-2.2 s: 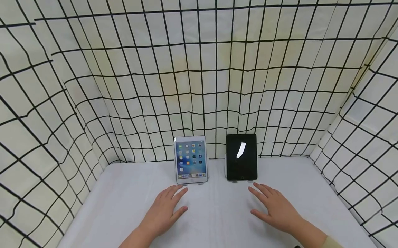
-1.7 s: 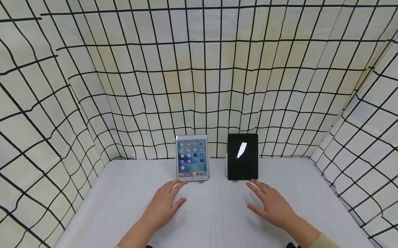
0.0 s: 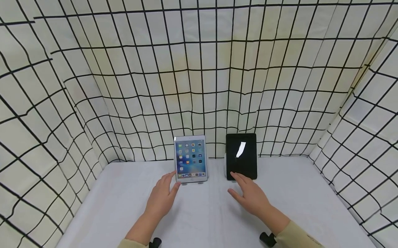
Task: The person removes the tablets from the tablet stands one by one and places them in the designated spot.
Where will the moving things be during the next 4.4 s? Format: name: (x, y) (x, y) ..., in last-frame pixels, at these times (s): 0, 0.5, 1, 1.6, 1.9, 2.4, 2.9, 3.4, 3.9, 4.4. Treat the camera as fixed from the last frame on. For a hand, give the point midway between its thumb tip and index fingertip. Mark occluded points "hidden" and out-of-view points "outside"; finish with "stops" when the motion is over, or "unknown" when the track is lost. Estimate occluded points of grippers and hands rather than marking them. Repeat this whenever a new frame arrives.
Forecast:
left hand: (171, 175) (166, 175) (164, 172) (166, 170) (168, 167) (168, 162) (167, 160) stops
right hand: (222, 181) (218, 179) (212, 175) (207, 170) (205, 168) (203, 164) (201, 159) (199, 156) stops

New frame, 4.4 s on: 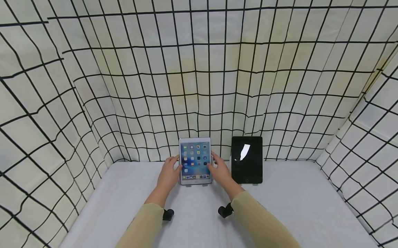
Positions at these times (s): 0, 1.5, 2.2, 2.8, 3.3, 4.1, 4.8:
white tablet: (195, 161) (195, 162) (194, 162) (195, 166) (197, 172) (197, 182) (193, 197)
left hand: (173, 160) (171, 159) (170, 158) (171, 162) (171, 167) (170, 176) (167, 191)
right hand: (202, 157) (204, 157) (204, 157) (204, 160) (206, 165) (206, 174) (202, 188)

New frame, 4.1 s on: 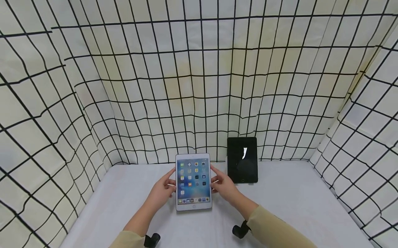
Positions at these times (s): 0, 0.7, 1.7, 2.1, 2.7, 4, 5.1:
white tablet: (193, 181) (192, 194) (192, 211) (192, 211) (192, 209) (192, 210) (209, 204)
left hand: (168, 176) (164, 191) (163, 210) (165, 211) (167, 211) (167, 209) (181, 193)
right hand: (203, 174) (199, 188) (198, 207) (199, 208) (201, 208) (200, 207) (220, 194)

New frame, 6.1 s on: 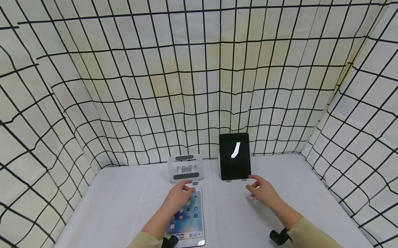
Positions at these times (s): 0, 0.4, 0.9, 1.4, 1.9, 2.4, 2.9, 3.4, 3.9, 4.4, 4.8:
left hand: (186, 184) (193, 179) (200, 169) (205, 163) (209, 158) (213, 156) stops
right hand: (240, 181) (243, 176) (244, 165) (243, 157) (241, 155) (240, 154) (240, 154) (243, 155) stops

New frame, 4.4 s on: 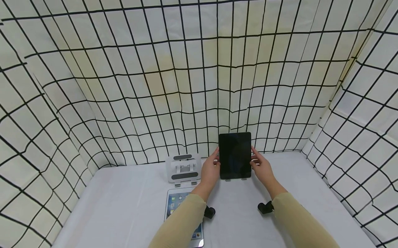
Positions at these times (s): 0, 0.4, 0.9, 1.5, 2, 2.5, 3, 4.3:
black tablet: (235, 156) (237, 155) (237, 159) (238, 167) (239, 178) (241, 194) (244, 204) (247, 210)
left hand: (211, 154) (213, 154) (212, 157) (213, 165) (213, 176) (214, 191) (216, 200) (220, 209)
right hand: (243, 154) (245, 153) (246, 157) (247, 164) (248, 174) (249, 189) (252, 198) (255, 204)

